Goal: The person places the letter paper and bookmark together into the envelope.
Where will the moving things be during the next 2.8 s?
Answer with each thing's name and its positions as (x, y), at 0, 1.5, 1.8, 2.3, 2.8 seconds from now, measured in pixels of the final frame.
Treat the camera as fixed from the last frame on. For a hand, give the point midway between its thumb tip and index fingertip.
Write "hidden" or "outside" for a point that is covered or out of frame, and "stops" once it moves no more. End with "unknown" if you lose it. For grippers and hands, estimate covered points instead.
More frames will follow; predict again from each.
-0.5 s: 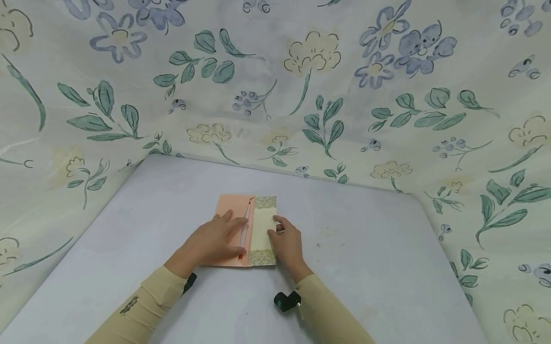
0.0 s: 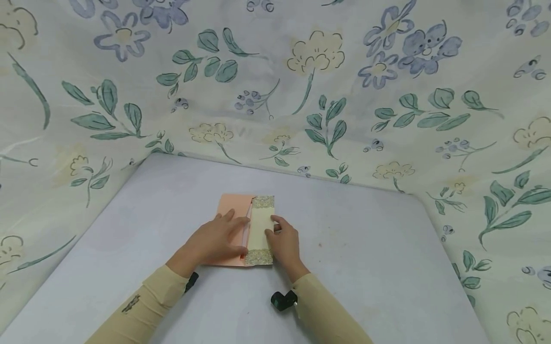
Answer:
folded cream letter paper with patterned ends: (260, 230) (254, 230) (250, 230) (246, 229) hidden
right hand: (256, 222) (249, 220) (241, 220) (237, 220) (245, 219)

